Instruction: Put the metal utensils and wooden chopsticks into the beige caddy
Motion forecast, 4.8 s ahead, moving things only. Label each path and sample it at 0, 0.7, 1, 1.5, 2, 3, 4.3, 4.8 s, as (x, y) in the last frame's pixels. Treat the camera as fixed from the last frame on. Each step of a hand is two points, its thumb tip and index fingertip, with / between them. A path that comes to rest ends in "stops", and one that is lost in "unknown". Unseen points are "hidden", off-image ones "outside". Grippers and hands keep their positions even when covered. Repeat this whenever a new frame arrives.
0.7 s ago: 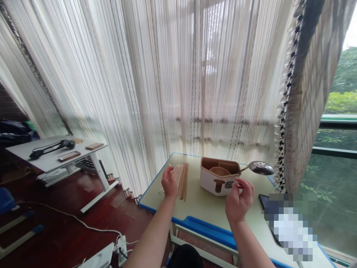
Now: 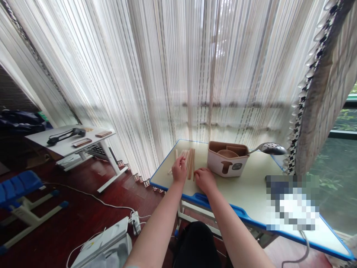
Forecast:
wooden chopstick: (194, 164) (201, 164) (194, 164) (190, 163) (223, 164) (233, 128) (228, 134) (228, 138)
left hand: (183, 161)/(184, 157) (186, 160)/(184, 157) (191, 161)/(190, 158) (192, 159)/(191, 158) (229, 160)/(230, 158) (240, 121)/(239, 119) (230, 127)/(230, 126) (230, 128)/(231, 127)
right hand: (197, 174)/(194, 174) (211, 176)/(208, 174) (210, 177)/(207, 175) (205, 177)/(202, 176) (228, 172)/(224, 173) (238, 136)/(233, 137) (230, 137)/(227, 138) (229, 139)/(227, 139)

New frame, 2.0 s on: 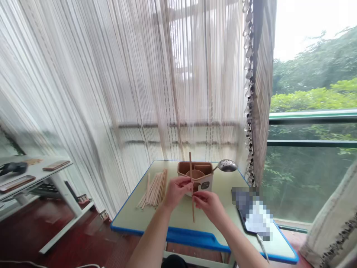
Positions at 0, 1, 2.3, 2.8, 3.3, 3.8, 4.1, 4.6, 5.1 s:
wooden chopstick: (192, 186) (196, 148) (195, 153) (195, 156) stops
left hand: (193, 184)/(194, 181) (197, 144)/(198, 142) (194, 147)/(195, 146) (195, 149)/(196, 146) (196, 149)/(198, 149) (196, 150)/(197, 149) (194, 149)/(195, 147) (178, 138)/(181, 140) (148, 160)/(154, 162)
right hand: (194, 197)/(191, 198) (199, 157)/(196, 159) (196, 156)/(194, 158) (196, 159)/(195, 158) (197, 158)/(195, 158) (197, 160)/(194, 159) (196, 160)/(195, 158) (197, 157)/(197, 151) (173, 179)/(170, 174)

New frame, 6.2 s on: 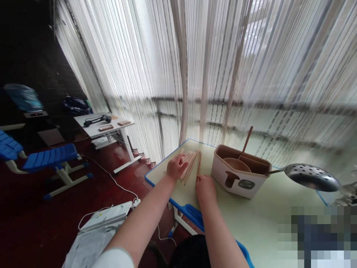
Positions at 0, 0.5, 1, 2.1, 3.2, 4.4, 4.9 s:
wooden chopstick: (199, 168) (202, 173) (204, 162) (246, 138) (255, 132) (245, 148) (244, 149)
left hand: (188, 162)/(185, 156) (188, 161)/(189, 154) (188, 157)/(188, 152) (254, 123)/(254, 122) (266, 117)/(266, 116) (251, 123)/(251, 127) (246, 127)/(245, 127)
right hand: (201, 179)/(197, 181) (197, 181)/(196, 182) (208, 178)/(208, 172) (248, 144)/(240, 143) (257, 136)/(250, 140) (249, 148)/(245, 146) (249, 150)/(244, 149)

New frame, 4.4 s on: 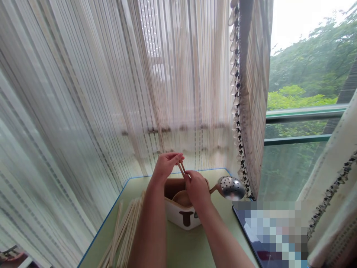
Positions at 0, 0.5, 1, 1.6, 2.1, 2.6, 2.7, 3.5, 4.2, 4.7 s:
wooden chopstick: hidden hidden hidden hidden hidden hidden hidden (144, 234) (150, 236) (150, 239)
left hand: (181, 154)/(183, 155) (179, 159)/(179, 157) (184, 160)/(183, 156) (174, 172)/(170, 163) (157, 193)/(155, 187) (128, 217)/(128, 208) (127, 218)/(127, 210) (132, 214)/(134, 206) (143, 214)/(140, 212) (136, 213)/(137, 215)
right hand: (188, 175)/(185, 173) (189, 177)/(185, 177) (192, 177)/(186, 178) (193, 178)/(190, 169) (185, 188)/(184, 178) (185, 187)/(185, 177) (180, 196)/(177, 183) (157, 243)/(155, 242) (162, 240)/(163, 244) (163, 239)/(161, 240)

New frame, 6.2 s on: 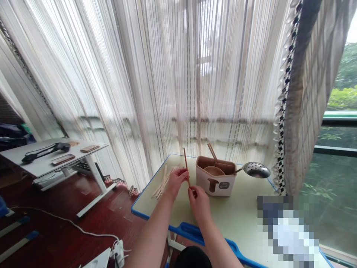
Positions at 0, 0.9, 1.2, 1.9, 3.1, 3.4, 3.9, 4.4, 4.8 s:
wooden chopstick: (187, 170) (214, 133) (214, 136) (215, 140) (217, 154) stops
left hand: (188, 172)/(188, 170) (218, 138)/(216, 136) (217, 140)/(216, 138) (215, 137)/(214, 135) (213, 140)/(214, 140) (214, 141)/(214, 142) (213, 148)/(215, 147) (216, 142)/(217, 141) (217, 146)/(218, 145)
right hand: (192, 189)/(189, 189) (220, 147)/(219, 149) (219, 148)/(218, 150) (218, 150)/(217, 152) (220, 158)/(219, 160) (220, 157)/(218, 159) (217, 155)/(216, 158) (217, 151)/(216, 154) (216, 152)/(216, 154)

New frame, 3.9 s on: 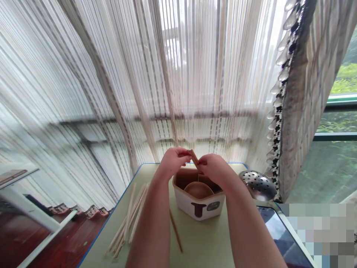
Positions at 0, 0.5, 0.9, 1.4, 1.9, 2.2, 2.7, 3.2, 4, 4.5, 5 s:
wooden chopstick: (175, 229) (175, 229) (175, 229) (175, 229) (159, 205) (164, 205) (158, 198) (155, 196) (205, 166) (211, 147) (199, 144)
left hand: (193, 158)/(195, 155) (196, 148)/(198, 145) (198, 153)/(199, 150) (164, 148)/(163, 147) (139, 178)/(144, 175) (142, 180)/(146, 177) (149, 182)/(150, 181) (147, 183)/(148, 177) (201, 153)/(199, 144) (209, 154)/(207, 142) (200, 145)/(197, 136)
right hand: (199, 165)/(198, 168) (199, 158)/(197, 162) (198, 159)/(197, 162) (199, 169)/(194, 166) (160, 226)/(161, 225) (175, 218)/(169, 222) (171, 217)/(166, 213) (165, 216)/(163, 211) (213, 188)/(207, 186) (217, 166)/(209, 162) (205, 159)/(201, 163)

